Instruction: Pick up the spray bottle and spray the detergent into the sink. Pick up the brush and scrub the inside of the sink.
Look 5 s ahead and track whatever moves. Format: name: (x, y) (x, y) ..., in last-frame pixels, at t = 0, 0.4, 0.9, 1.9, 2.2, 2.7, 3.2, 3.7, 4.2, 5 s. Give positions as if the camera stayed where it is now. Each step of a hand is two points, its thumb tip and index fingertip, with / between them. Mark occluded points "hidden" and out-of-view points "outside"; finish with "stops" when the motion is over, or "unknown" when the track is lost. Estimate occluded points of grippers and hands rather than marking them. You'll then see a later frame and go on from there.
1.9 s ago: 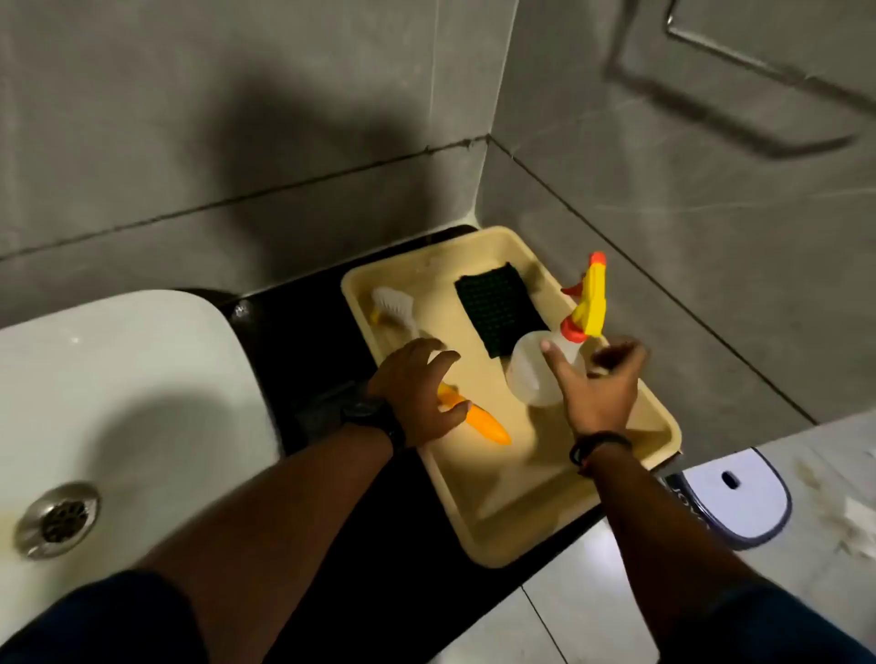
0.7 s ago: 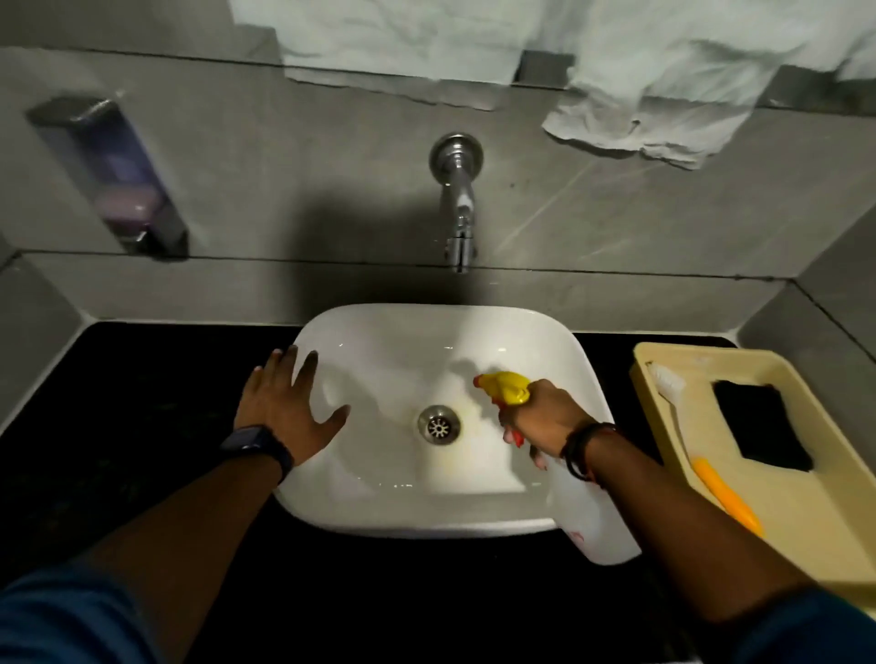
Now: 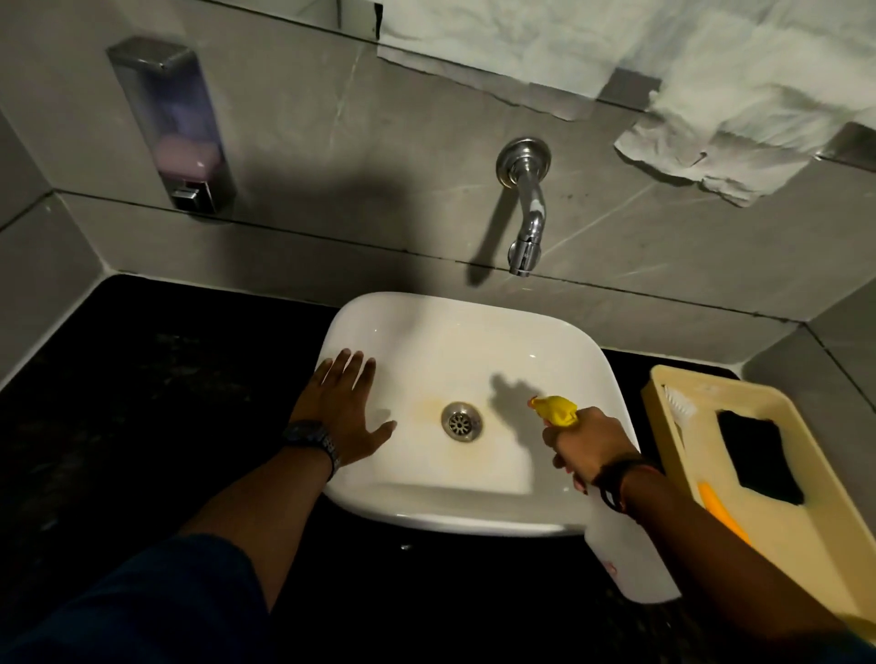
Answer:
translucent spray bottle with yellow and red trigger: (606, 509) (567, 509) (656, 463) (817, 523) (831, 524) stops
white scrub brush with orange handle: (695, 472) (695, 472) (695, 472) (695, 472) (699, 479) (751, 461) (528, 421) (537, 399) (505, 418) (517, 421)
left hand: (393, 417)/(370, 354) (395, 415)/(372, 353) (399, 414)/(371, 359) (715, 498)/(710, 445) (714, 495)/(705, 447) (683, 423)/(665, 369) (388, 389)/(335, 333) (385, 407)/(362, 344) stops
right hand: (549, 438)/(550, 454) (508, 435)/(513, 454) (645, 385)/(636, 378) (873, 497)/outside (724, 503)/(742, 500) (745, 463)/(758, 493) (523, 414)/(559, 443) (537, 397)/(560, 427) (495, 420)/(523, 446) (512, 428)/(541, 446)

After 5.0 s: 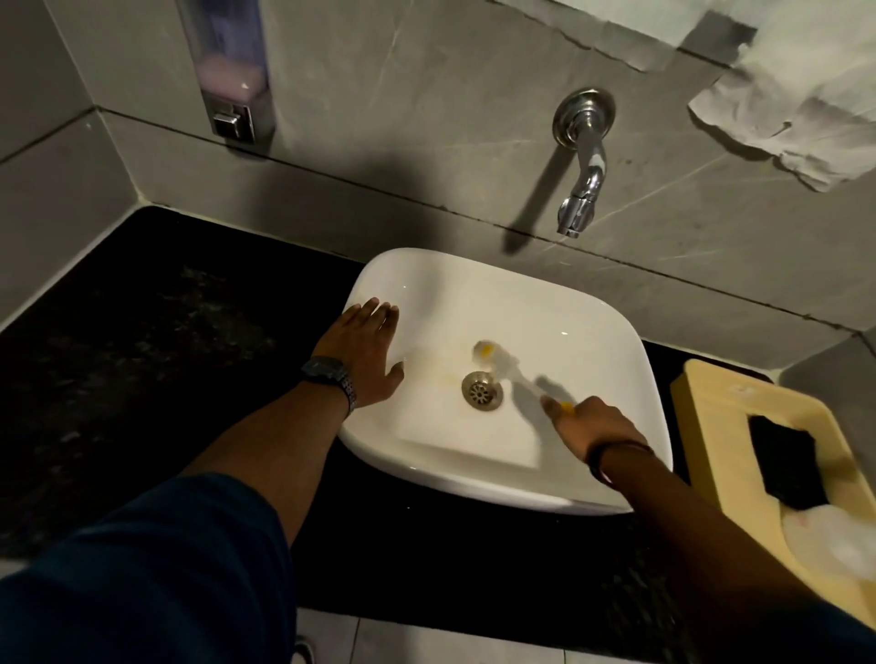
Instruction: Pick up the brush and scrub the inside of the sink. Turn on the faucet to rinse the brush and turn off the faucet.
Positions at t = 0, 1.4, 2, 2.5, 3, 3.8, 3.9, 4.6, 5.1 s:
white scrub brush with orange handle: (541, 394) (543, 465) (538, 392) (503, 387) (578, 403) (641, 318) (648, 316) (669, 310) (679, 316)
left hand: (402, 359)/(394, 301) (399, 359)/(391, 302) (399, 357)/(392, 300) (400, 356)/(393, 300) (395, 358)/(389, 304) (567, 181)/(588, 197) (569, 182)/(588, 198) (593, 213)/(583, 198) (596, 214)/(593, 200)
right hand: (536, 398)/(563, 422) (548, 457)/(598, 499) (548, 389)/(576, 402) (504, 387)/(527, 415) (584, 401)/(611, 421) (644, 322)/(690, 367) (650, 320)/(696, 367) (664, 313)/(685, 340) (679, 309)/(733, 361)

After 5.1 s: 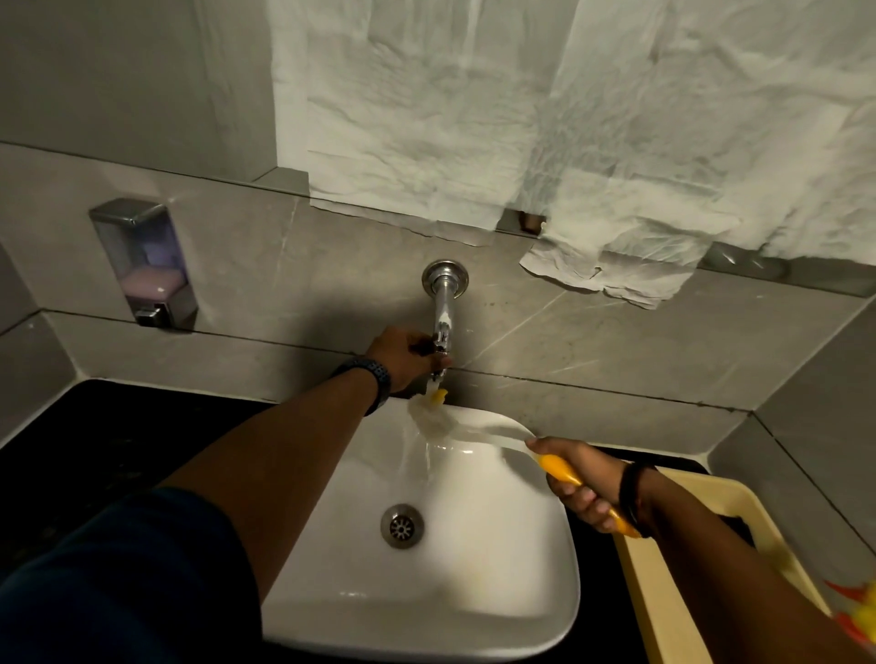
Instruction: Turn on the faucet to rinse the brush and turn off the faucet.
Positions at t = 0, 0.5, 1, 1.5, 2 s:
white scrub brush with orange handle: (523, 448) (504, 436) (513, 454) (525, 455) (529, 472)
left hand: (452, 361)/(447, 350) (452, 364)/(443, 351) (457, 362)/(447, 299) stops
right hand: (529, 438)/(573, 485) (506, 435)/(548, 469) (518, 452)/(562, 480) (530, 457)/(574, 477) (534, 475)/(577, 497)

